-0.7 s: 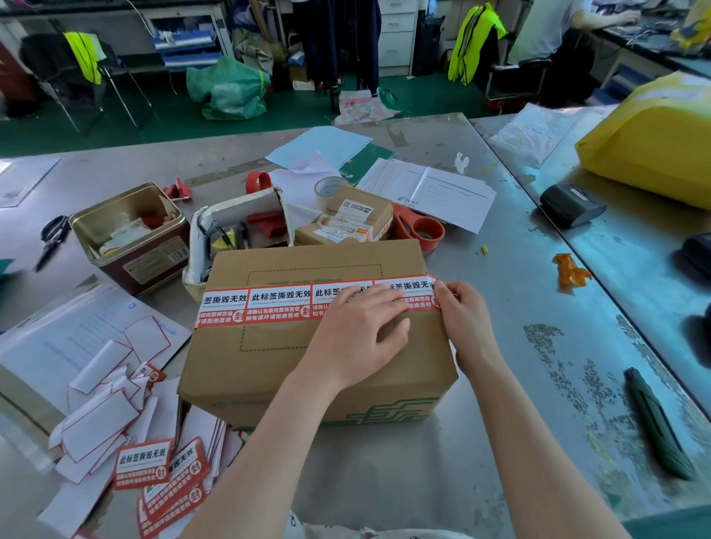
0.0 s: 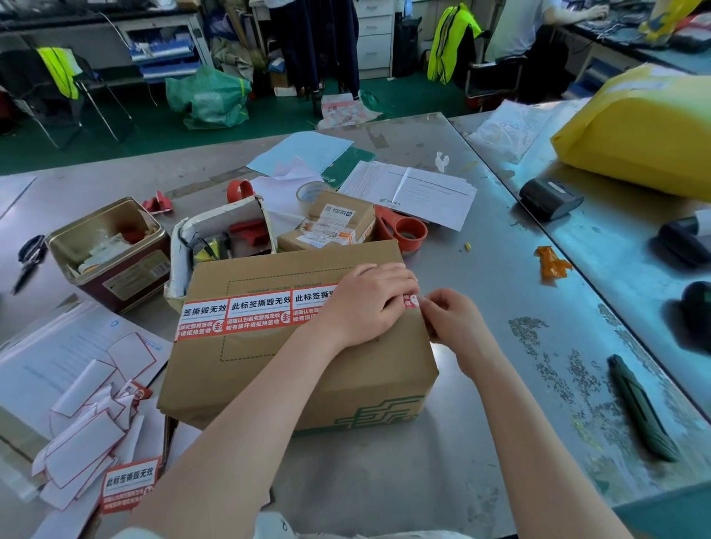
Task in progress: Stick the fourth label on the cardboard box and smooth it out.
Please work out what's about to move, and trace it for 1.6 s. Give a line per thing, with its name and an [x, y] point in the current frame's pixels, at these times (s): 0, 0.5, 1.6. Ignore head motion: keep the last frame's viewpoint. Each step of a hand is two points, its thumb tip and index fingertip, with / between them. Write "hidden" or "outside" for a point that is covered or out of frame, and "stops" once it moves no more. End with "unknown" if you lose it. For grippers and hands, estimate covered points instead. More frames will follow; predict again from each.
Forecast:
red and white seal label: [407, 299] [408, 297] [380, 296]
left hand: [398, 293]/[416, 293] [404, 284]/[413, 295] [267, 303]/[270, 274]
right hand: [418, 296]/[417, 309] [424, 299]/[410, 305] [413, 306]/[395, 293]

